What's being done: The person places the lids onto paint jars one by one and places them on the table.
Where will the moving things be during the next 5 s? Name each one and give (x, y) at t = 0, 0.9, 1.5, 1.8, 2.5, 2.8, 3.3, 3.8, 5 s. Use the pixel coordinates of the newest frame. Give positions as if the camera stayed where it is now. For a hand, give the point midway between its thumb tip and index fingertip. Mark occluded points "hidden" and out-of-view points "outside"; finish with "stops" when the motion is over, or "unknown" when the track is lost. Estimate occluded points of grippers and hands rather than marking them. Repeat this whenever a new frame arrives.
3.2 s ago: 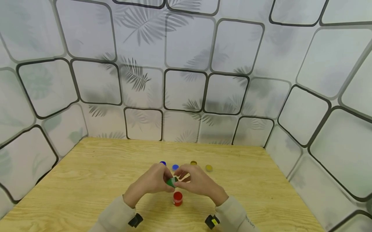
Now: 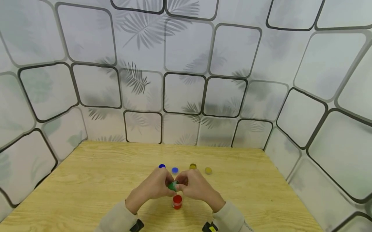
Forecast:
green jar lid: (175, 185) (169, 183) (168, 186) stops
blue paint jar: (162, 166) (162, 166) (162, 166) (162, 166) (162, 166) (162, 166) (162, 166) (162, 168) (157, 181)
left hand: (176, 192) (169, 188) (168, 191) (168, 193) (168, 193) (165, 187) (156, 175) (161, 171) (159, 185)
right hand: (175, 185) (182, 174) (182, 175) stops

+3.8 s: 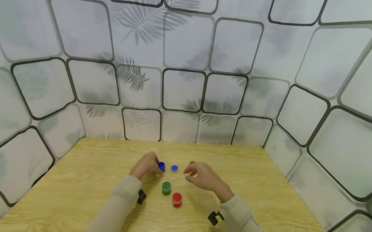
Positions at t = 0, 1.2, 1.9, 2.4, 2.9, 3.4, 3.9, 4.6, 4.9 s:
blue paint jar: (161, 167) (157, 180) (159, 183) (159, 182) (159, 183) (162, 182) (165, 181) (168, 182) (169, 182)
blue jar lid: (174, 168) (174, 168) (174, 168) (174, 168) (177, 170) (183, 171) (180, 176) (174, 178) (174, 178)
left hand: (160, 169) (159, 183) (160, 186) (160, 187) (161, 187) (163, 186) (167, 185) (170, 187) (171, 186)
right hand: (185, 176) (184, 176) (174, 168) (171, 171) (175, 172) (179, 173) (177, 177) (171, 179) (172, 179)

